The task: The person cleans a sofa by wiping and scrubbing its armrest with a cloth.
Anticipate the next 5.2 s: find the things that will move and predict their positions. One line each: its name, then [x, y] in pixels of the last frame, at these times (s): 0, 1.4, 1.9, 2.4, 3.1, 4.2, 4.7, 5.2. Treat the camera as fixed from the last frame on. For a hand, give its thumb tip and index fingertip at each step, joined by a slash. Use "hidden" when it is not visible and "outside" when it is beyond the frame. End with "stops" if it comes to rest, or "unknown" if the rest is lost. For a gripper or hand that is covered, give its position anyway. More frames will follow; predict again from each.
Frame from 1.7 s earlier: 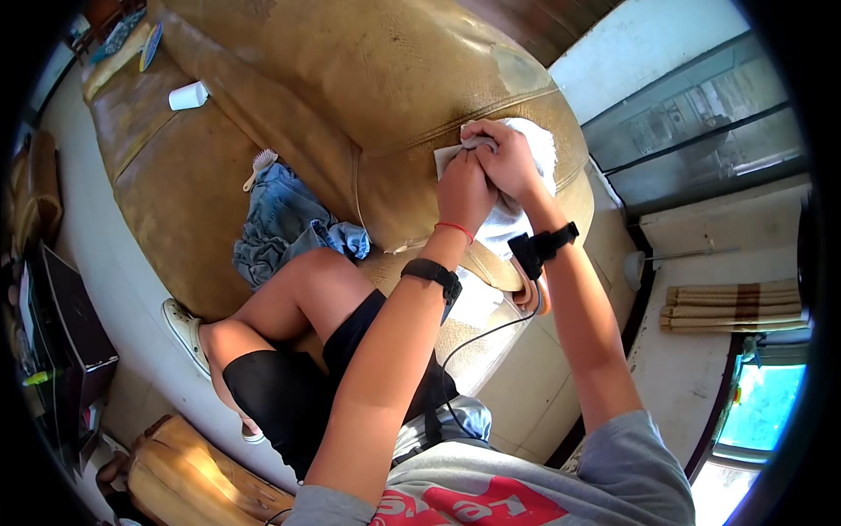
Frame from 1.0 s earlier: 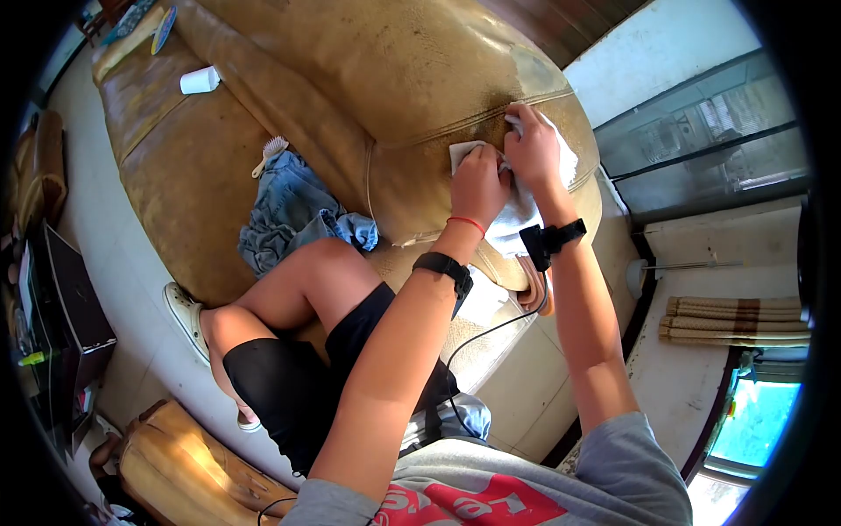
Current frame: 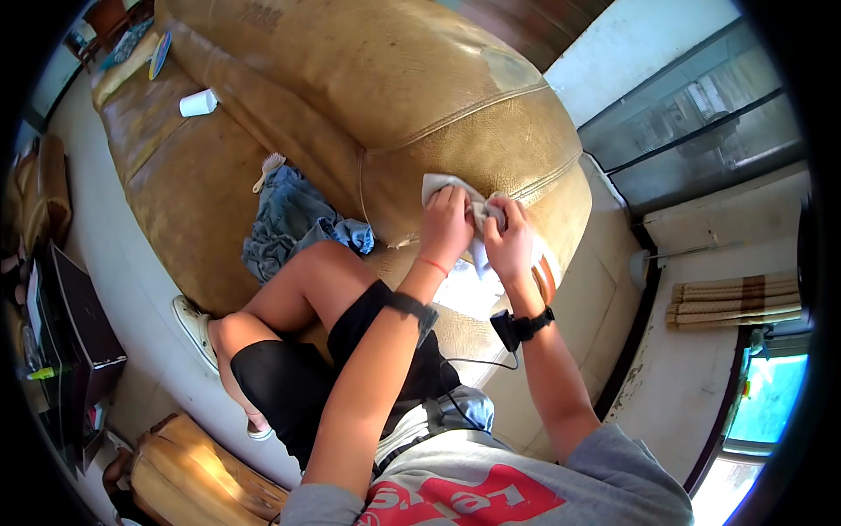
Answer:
white cloth: [478, 229] [475, 182] [483, 182] [478, 178] [479, 182] [469, 181] [489, 164] [490, 167]
left hand: [467, 209]/[464, 204] [440, 142]/[436, 132] [480, 147]/[480, 140] [448, 148]/[446, 131] [453, 161]/[453, 149] [435, 173]/[425, 157] [486, 125]/[487, 106] [478, 130]/[477, 107]
right hand: [491, 218]/[492, 205] [511, 147]/[522, 137] [513, 149]/[522, 137] [512, 149]/[521, 138] [512, 149]/[521, 138] [512, 149]/[522, 137] [511, 159]/[523, 137] [512, 152]/[522, 138]

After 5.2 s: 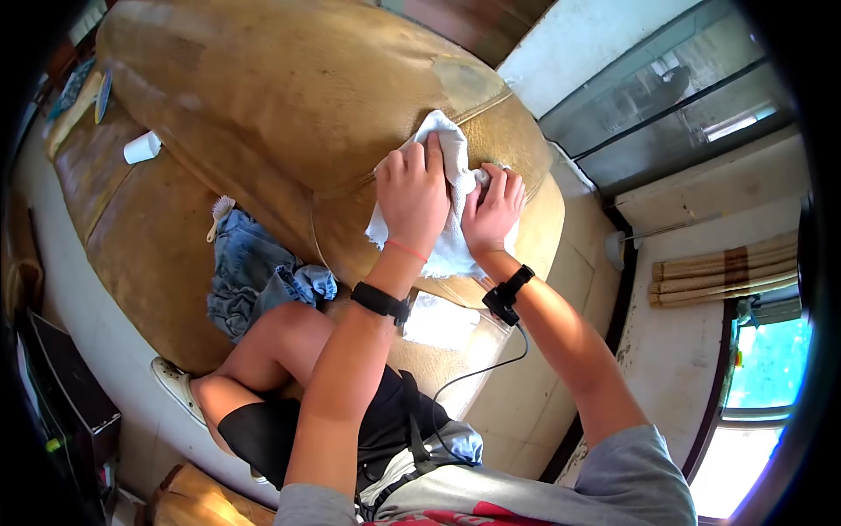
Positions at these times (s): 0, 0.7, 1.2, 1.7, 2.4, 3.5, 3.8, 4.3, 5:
white cloth: [451, 208] [435, 229] [454, 218] [451, 222] [462, 216] [460, 241] [451, 241] [444, 241] [477, 300]
left hand: [434, 167]/[430, 139] [399, 233]/[394, 208] [437, 193]/[429, 154] [441, 181]/[441, 179] [456, 171]/[464, 153] [422, 256]/[424, 248] [407, 244]/[403, 230] [399, 251]/[380, 254] [422, 325]/[408, 325]
right hand: [475, 184]/[486, 167] [474, 183]/[485, 167] [473, 183]/[486, 167] [473, 181]/[486, 168] [474, 184]/[491, 170] [477, 185]/[490, 171] [476, 186]/[489, 172] [474, 184]/[488, 171] [537, 266]/[542, 251]

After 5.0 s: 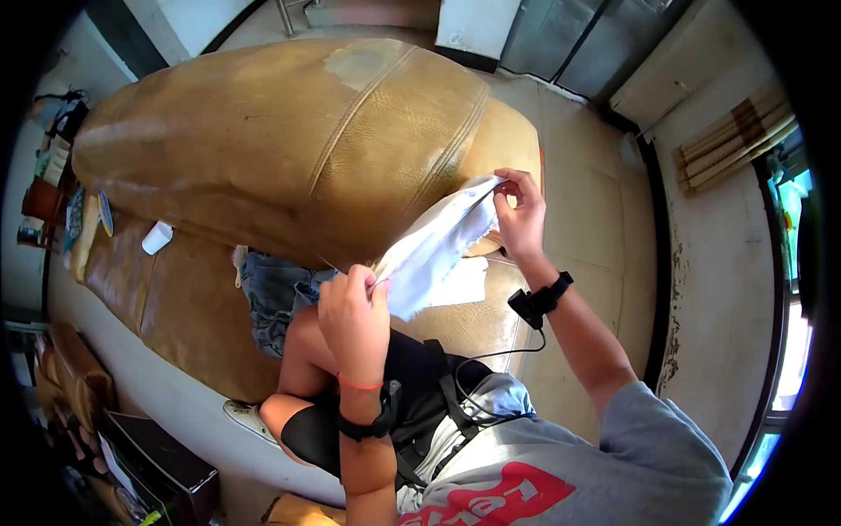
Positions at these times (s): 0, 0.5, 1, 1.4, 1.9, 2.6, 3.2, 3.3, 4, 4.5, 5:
white cloth: [435, 242] [448, 158] [453, 167] [453, 187] [453, 175] [456, 190] [453, 176] [454, 176] [444, 164] [444, 176] [446, 161]
left hand: [384, 281]/[369, 284] [416, 159]/[404, 146] [440, 156]/[427, 155] [443, 170]/[427, 173] stops
right hand: [496, 189]/[493, 172] [452, 104]/[468, 83] [442, 111]/[449, 119] [454, 138]/[456, 151] [456, 121]/[466, 115] [471, 164]/[472, 152] [451, 125]/[455, 111] [453, 128]/[449, 117] [437, 106]/[432, 91] [434, 131]/[418, 125] [438, 110]/[423, 89]

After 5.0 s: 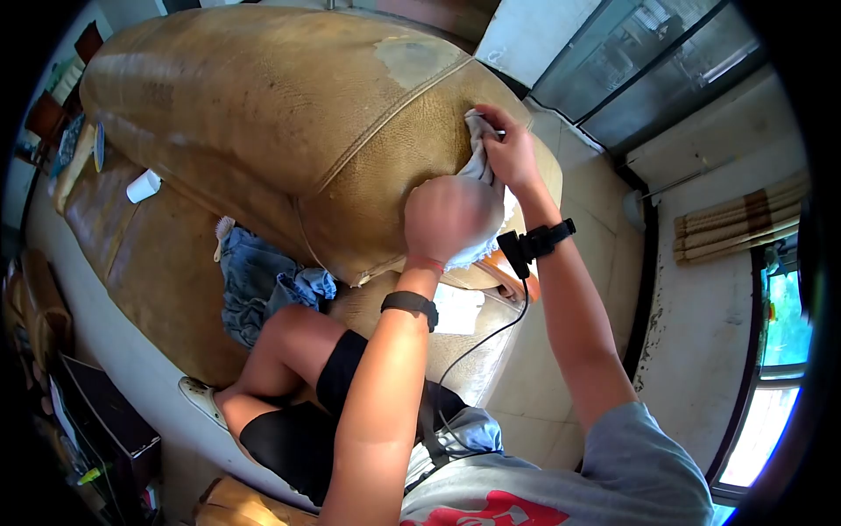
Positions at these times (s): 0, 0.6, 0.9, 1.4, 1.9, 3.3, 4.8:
white cloth: [482, 192] [484, 196] [480, 191] [476, 195] [477, 194] [475, 179] [470, 171]
left hand: [476, 200]/[462, 198] [475, 203]/[460, 202] [475, 202]/[460, 200] [478, 202]/[462, 200] [477, 201]/[462, 199] [458, 163]/[446, 161] [458, 165]/[445, 162]
right hand: [486, 135]/[476, 107] [494, 146]/[486, 117] [480, 139]/[467, 107] [483, 151]/[471, 116] [476, 155]/[450, 118] [468, 137]/[434, 113] [460, 113]/[451, 89]

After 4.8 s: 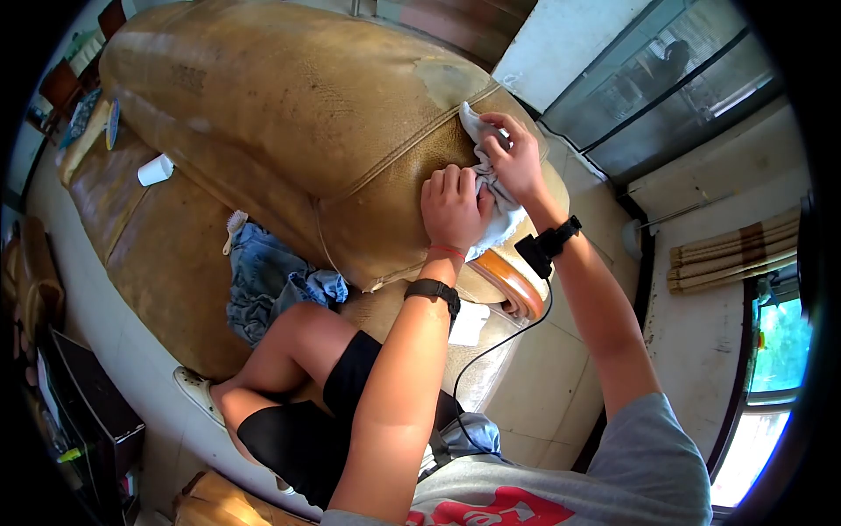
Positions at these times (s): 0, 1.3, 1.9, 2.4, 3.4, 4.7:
left hand: [484, 186]/[473, 182] [485, 184]/[473, 184] [481, 186]/[471, 183] [480, 184]/[470, 182] [479, 185]/[469, 181] [471, 198]/[461, 181]
right hand: [489, 138]/[484, 115] [470, 124]/[468, 113] [472, 131]/[465, 124] [459, 121]/[466, 123] [460, 119]/[462, 116] [414, 160]/[412, 158]

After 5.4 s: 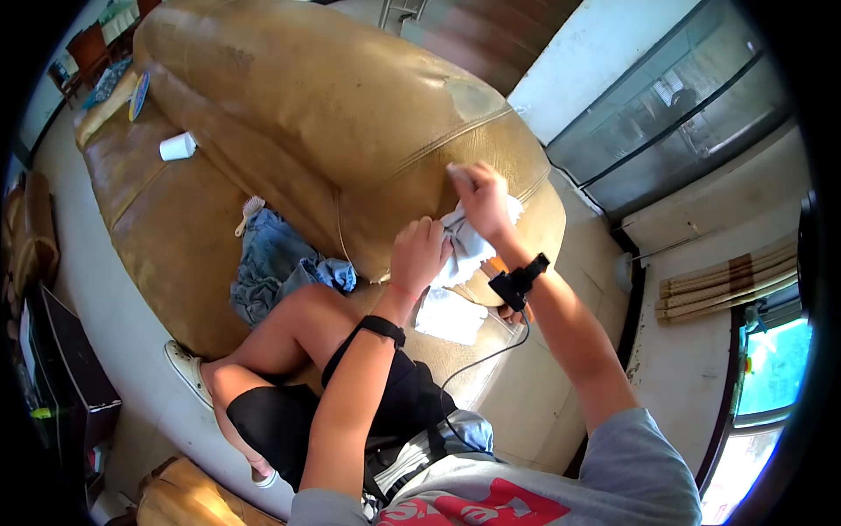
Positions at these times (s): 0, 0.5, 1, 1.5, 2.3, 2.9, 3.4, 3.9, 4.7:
white cloth: [464, 239] [455, 206] [447, 205] [451, 201] [444, 204] [436, 211] [440, 208] [444, 206] [436, 213]
left hand: [446, 238]/[438, 231] [433, 193]/[426, 183] [432, 195]/[424, 182] stops
right hand: [454, 176]/[452, 168] [467, 139]/[469, 134] [446, 152]/[444, 146] [470, 140]/[466, 135] [457, 150]/[452, 140] [429, 172]/[424, 163] [449, 163]/[448, 156] [469, 146]/[471, 137] [417, 177]/[421, 177]

